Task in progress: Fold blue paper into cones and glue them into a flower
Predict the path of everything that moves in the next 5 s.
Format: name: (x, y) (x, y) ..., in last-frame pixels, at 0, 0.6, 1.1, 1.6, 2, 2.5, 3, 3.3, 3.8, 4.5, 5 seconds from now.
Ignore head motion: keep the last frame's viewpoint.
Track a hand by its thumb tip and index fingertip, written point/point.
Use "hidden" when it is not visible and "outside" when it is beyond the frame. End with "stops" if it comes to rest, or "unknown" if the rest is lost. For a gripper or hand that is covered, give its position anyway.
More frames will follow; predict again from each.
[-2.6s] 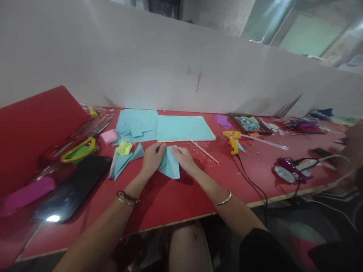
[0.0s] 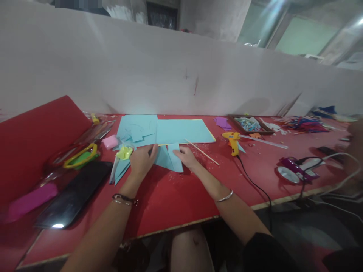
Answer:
light blue folding paper square: (163, 157) (161, 151) (160, 150) (157, 151) (165, 160) (165, 161) (168, 157) (169, 156) (163, 168) (173, 205) (169, 197)
light blue paper strip: (176, 158) (177, 154) (176, 155) (179, 147) (181, 143) (149, 131) stops
left hand: (156, 146)/(154, 153) (161, 145)/(162, 147) (158, 143)/(156, 154) (152, 142)/(154, 153) (166, 154)/(161, 149) (163, 155)/(158, 143) (173, 163)/(166, 142) (169, 162)/(165, 144) unknown
right hand: (172, 151)/(172, 154) (177, 145)/(183, 154) (176, 144)/(183, 153) (186, 140)/(188, 148) (179, 139)/(181, 144) (149, 130)/(149, 133) (169, 141)/(167, 143) (176, 155)/(169, 149) (171, 184)/(166, 173) (186, 207)/(178, 205) (183, 197)/(185, 203)

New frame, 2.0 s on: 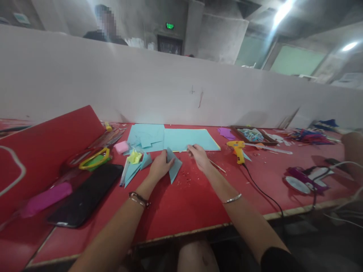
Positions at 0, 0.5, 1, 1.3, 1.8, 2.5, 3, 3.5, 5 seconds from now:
light blue folding paper square: (173, 165) (173, 166) (176, 162) (176, 161) (172, 171) (181, 210) (177, 202) (177, 205) (175, 203)
light blue paper strip: (189, 148) (159, 137) stops
left hand: (174, 159)/(170, 154) (171, 160)/(167, 149) (181, 167)/(175, 148) (177, 167)/(174, 150) unknown
right hand: (188, 145)/(189, 150) (159, 137)/(158, 139) (178, 147)/(175, 149) (184, 161)/(178, 154) (180, 188)/(175, 176) (195, 212)/(187, 210) (192, 201)/(194, 208) (190, 197)/(196, 205) (190, 192)/(193, 199)

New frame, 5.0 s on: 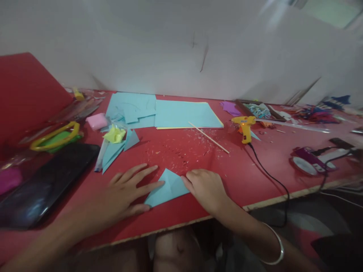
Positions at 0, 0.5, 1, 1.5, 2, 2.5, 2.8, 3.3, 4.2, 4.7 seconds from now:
light blue folding paper square: (167, 188) (165, 187) (162, 189) (169, 186) (167, 185) (171, 181) (160, 171) (171, 165) (168, 184) (167, 172)
left hand: (147, 204)/(163, 184) (144, 209)/(161, 181) (144, 213)/(162, 180) (143, 208)/(162, 179) (143, 212)/(162, 174) (156, 180)/(160, 154) (153, 170)/(152, 147) (164, 185)/(175, 166) (135, 170)/(125, 177) (155, 167)/(155, 161)
right hand: (185, 177)/(189, 183) (180, 185)/(177, 183) (167, 227)/(160, 205) (203, 204)/(193, 190) (197, 195)/(187, 171) (185, 192)/(178, 159) (186, 174)/(179, 155) (184, 169)/(182, 163) (190, 175)/(197, 189) (183, 163)/(181, 171)

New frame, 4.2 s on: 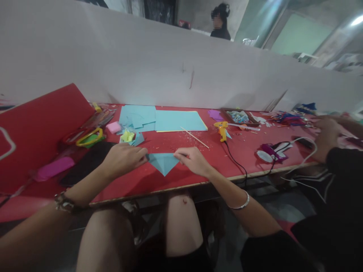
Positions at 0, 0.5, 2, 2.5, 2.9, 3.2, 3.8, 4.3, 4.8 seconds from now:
light blue folding paper square: (164, 162) (163, 158) (158, 157) (159, 154) (160, 141) (158, 142) (161, 137) (162, 130) (163, 131)
left hand: (144, 155)/(138, 159) (156, 153)/(156, 151) (150, 153)/(146, 162) (149, 149)/(142, 160) (152, 142)/(158, 138) (159, 141)/(165, 139) (161, 139)/(163, 137) (154, 136)/(154, 143) (154, 130)/(158, 134)
right hand: (175, 153)/(180, 163) (173, 151)/(172, 156) (167, 147)/(164, 148) (165, 147)/(167, 151) (168, 139)/(167, 144) (161, 140)/(159, 145) (164, 135)/(164, 140) (175, 131)/(167, 121) (170, 130)/(170, 134)

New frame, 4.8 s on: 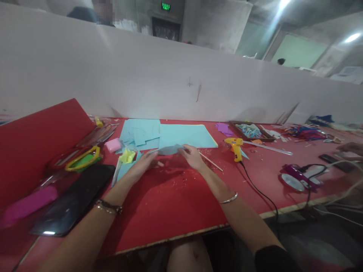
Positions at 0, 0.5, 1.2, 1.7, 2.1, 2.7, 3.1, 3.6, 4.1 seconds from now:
light blue folding paper square: (169, 150) (160, 152) (164, 149) (164, 146) (166, 149) (165, 146) (166, 147) (169, 149) (168, 151)
left hand: (159, 150)/(163, 153) (161, 153)/(160, 147) (164, 153)/(166, 150) (164, 153)/(163, 161) (165, 157)/(163, 164) (163, 154)/(163, 162) (163, 153)/(161, 160) (166, 157)/(165, 159) (167, 158)/(166, 157)
right hand: (178, 149)/(178, 153) (171, 154)/(171, 157) (170, 153)/(171, 151) (171, 153)/(172, 153) (168, 156)/(169, 158) (169, 154)/(169, 156) (169, 155)/(169, 157) (168, 155)/(169, 157) (166, 158)/(167, 158)

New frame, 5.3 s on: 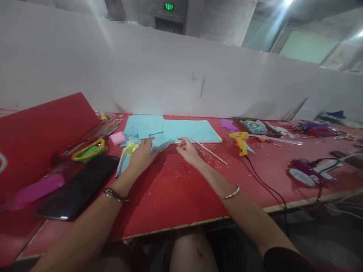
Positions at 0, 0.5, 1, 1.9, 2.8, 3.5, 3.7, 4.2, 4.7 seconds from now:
light blue folding paper square: (161, 143) (172, 141) (172, 138) (170, 138) (170, 143) (168, 147) (167, 148) (163, 147) (163, 146)
left hand: (158, 150)/(155, 140) (163, 146)/(161, 148) (167, 146)/(164, 147) (168, 145)/(167, 153) (169, 151)/(167, 153) (172, 154)/(169, 155) (171, 151)/(172, 154) (172, 151)/(172, 150) (172, 150)/(170, 153)
right hand: (177, 147)/(177, 140) (176, 142)/(177, 140) (175, 144)/(175, 145) (173, 145)/(173, 147) (168, 149)/(171, 149) (166, 154)/(164, 151) (165, 155)/(162, 150) (174, 143)/(175, 147) (173, 146)/(175, 147)

